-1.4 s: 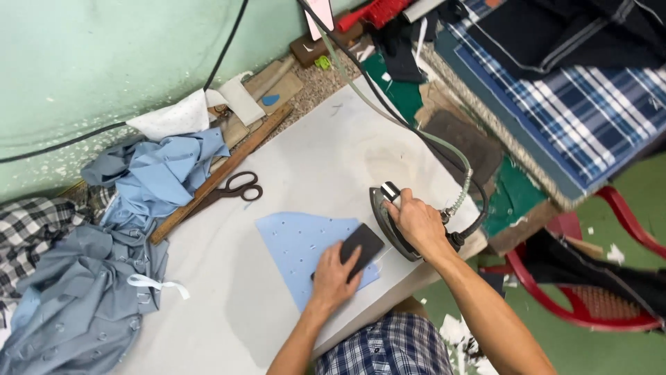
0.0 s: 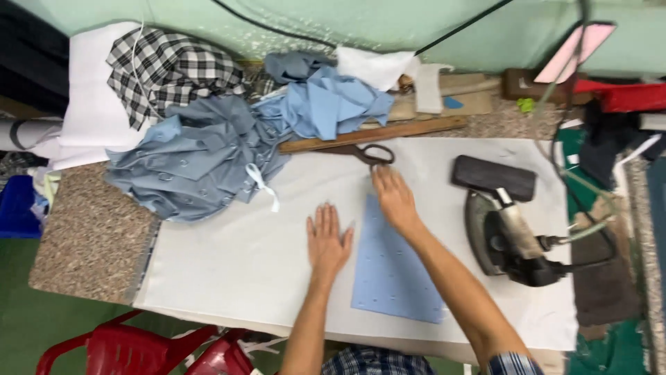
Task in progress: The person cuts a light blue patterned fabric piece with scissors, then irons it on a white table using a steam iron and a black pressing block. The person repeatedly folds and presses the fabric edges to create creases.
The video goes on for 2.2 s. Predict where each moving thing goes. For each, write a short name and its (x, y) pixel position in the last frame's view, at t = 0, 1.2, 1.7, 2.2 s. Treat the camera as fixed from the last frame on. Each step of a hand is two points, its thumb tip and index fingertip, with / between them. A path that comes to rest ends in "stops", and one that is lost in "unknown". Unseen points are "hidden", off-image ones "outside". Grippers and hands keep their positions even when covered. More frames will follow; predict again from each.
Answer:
large dark scissors: (356, 151) (468, 373) outside outside
left hand: (352, 229)/(333, 207) (382, 272)/(380, 258) (427, 317)/(416, 303) (429, 329)/(425, 311)
right hand: (381, 183)/(374, 172) outside outside outside

